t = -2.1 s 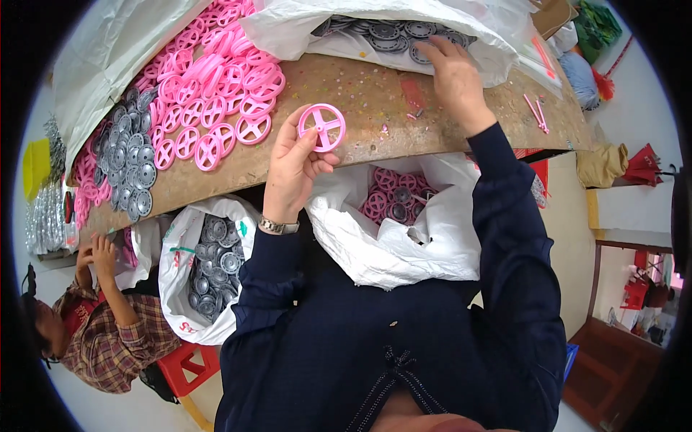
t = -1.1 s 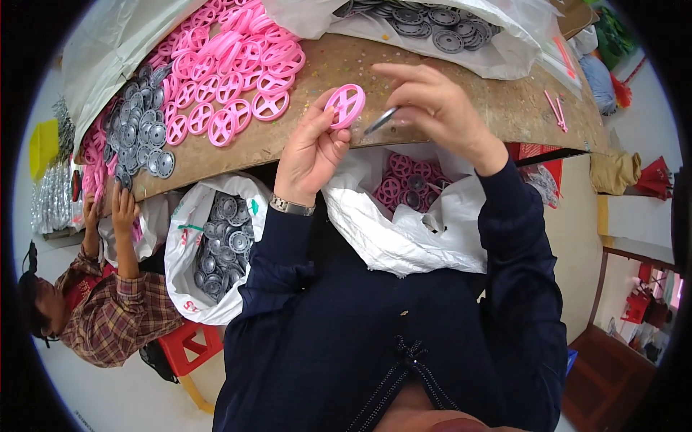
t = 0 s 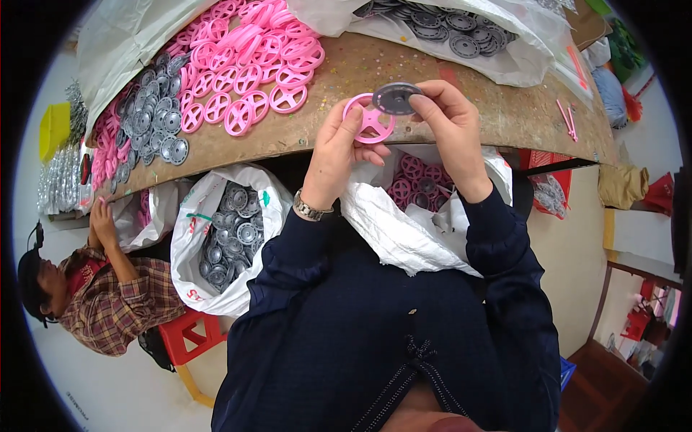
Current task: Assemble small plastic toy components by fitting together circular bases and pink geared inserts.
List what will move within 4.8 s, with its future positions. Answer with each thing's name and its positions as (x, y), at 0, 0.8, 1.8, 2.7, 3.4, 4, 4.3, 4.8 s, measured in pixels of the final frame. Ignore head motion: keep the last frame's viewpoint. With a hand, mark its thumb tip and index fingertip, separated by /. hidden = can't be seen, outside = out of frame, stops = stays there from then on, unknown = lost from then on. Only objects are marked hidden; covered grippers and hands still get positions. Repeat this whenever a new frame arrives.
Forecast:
pink spoked wheel: (368, 119) (372, 121) (386, 131) (405, 145) hidden hidden hidden hidden
gray plastic disc: (397, 98) (375, 123) (385, 137) (404, 148) hidden hidden hidden hidden
pink spoked wheel: (294, 76) (294, 76) (294, 76) (294, 76) (293, 73) (298, 92) (329, 93) (365, 107)
left hand: (352, 107)/(372, 104) (366, 119)/(377, 107) (378, 125)/(385, 122) (402, 157)/(401, 121) (311, 79)/(285, 63) (308, 97)/(281, 64) (340, 110)/(313, 67) (375, 129)/(349, 80)
right hand: (413, 99)/(408, 94) (407, 132)/(396, 108) (396, 132)/(393, 124) (407, 140)/(404, 138) (443, 182)/(443, 169) (464, 98)/(462, 87) (464, 44)/(475, 37) (458, 46)/(473, 34)

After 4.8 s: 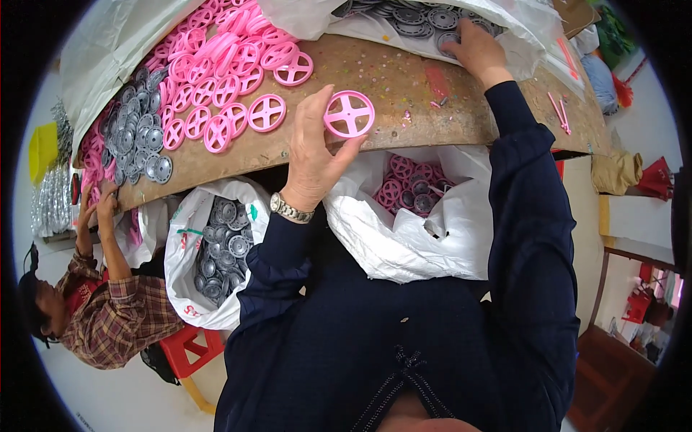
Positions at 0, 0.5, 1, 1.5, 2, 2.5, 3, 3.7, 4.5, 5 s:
pink spoked wheel: (348, 113) (359, 120) (383, 136) (387, 162) (400, 182) (396, 172) (406, 168) (414, 176) hidden hidden
gray plastic disc: (450, 43) (419, 86) (397, 133) (386, 177) (399, 202) (396, 187) (408, 181) (416, 188) hidden hidden
pink spoked wheel: (266, 112) (266, 112) (266, 112) (266, 112) (266, 112) (266, 112) (266, 112) (266, 112) (265, 110) (310, 117)
left hand: (360, 136)/(330, 87) (368, 143)/(338, 91) (391, 159)/(365, 107) (374, 161)/(382, 141) (387, 170)/(393, 164) (387, 156)/(392, 156) (395, 152)/(396, 148) (402, 180)/(406, 149) (273, 127)/(265, 118) (308, 139)/(306, 133)
right hand: (444, 41)/(459, 28) (432, 77)/(427, 79) (405, 125)/(405, 122) (400, 157)/(400, 133) (410, 170)/(408, 162) (406, 165)/(402, 155) (411, 160)/(406, 153) (417, 159)/(409, 153) (429, 192)/(422, 180) (391, 143)/(381, 127)

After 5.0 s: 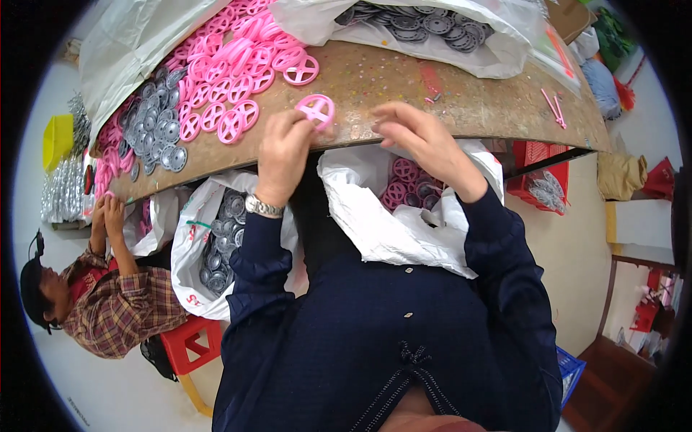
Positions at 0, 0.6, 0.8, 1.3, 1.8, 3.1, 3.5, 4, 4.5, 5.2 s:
pink spoked wheel: (315, 112) (354, 106) (349, 99) (350, 103) (348, 104) (381, 129) (395, 143) (382, 149) (385, 152) (411, 178)
gray plastic disc: hidden hidden hidden hidden (413, 33) (381, 130) (394, 145) (381, 151) (385, 153) (411, 179)
left hand: (312, 132)/(310, 126) (348, 111)/(350, 103) (339, 103)/(341, 96) (341, 107)/(344, 99) (341, 107)/(343, 99) (370, 133)/(375, 116) (383, 147)/(387, 134) (374, 138)/(378, 139) (377, 144)/(379, 145) (343, 103)/(326, 80)
right hand: (386, 132)/(377, 120) (370, 90)/(365, 84) (395, 44)/(398, 38) (394, 24)/(419, 20) (417, 29)/(428, 26) (405, 131)/(398, 111) (402, 140)/(398, 135) (388, 153)/(384, 140) (390, 157)/(387, 145) (423, 173)/(422, 162)

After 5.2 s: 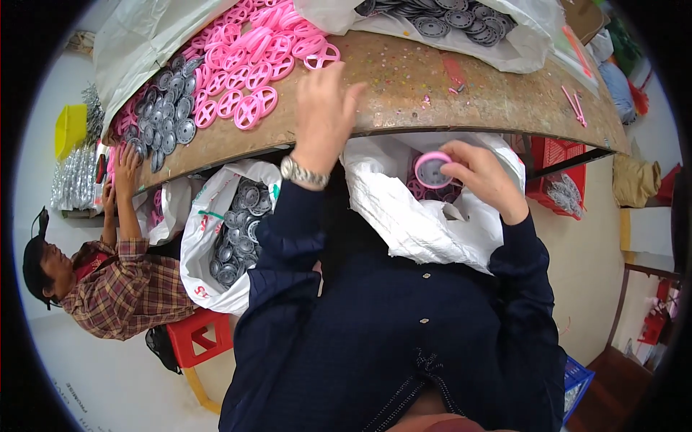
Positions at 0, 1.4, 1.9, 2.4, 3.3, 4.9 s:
pink spoked wheel: (321, 56) (334, 75) (354, 74) (403, 109) (418, 129) (435, 179)
gray plastic disc: (431, 27) (428, 27) (432, 27) (410, 100) (418, 134) (435, 181)
left hand: (367, 90)/(349, 66) (352, 82)/(326, 66) (371, 89)/(337, 47) (413, 127)/(392, 64) (411, 134)/(416, 123) (362, 79)/(343, 52)
right hand: (447, 166)/(446, 155) (420, 29)/(444, 24) (436, 22)/(442, 28) (420, 92)/(421, 93) (429, 133)/(423, 118) (463, 161)/(472, 142)

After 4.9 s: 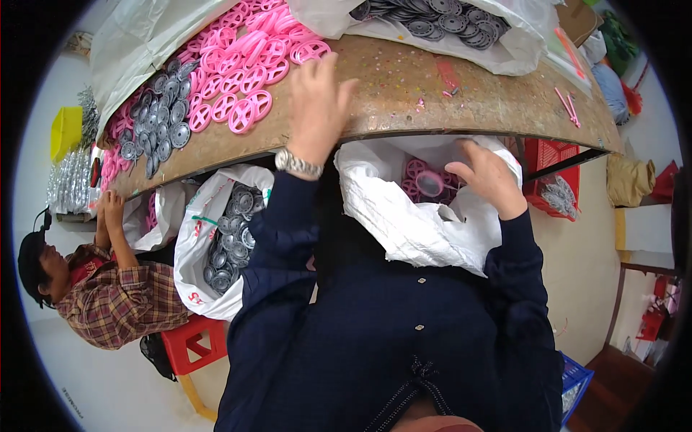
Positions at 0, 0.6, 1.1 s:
pink spoked wheel: (310, 51) (323, 62) (358, 92)
left hand: (356, 83)/(337, 56) (333, 70)/(313, 51) (369, 107)/(345, 69)
right hand: (456, 164)/(466, 145) (451, 98)/(446, 91) (421, 28)/(437, 27)

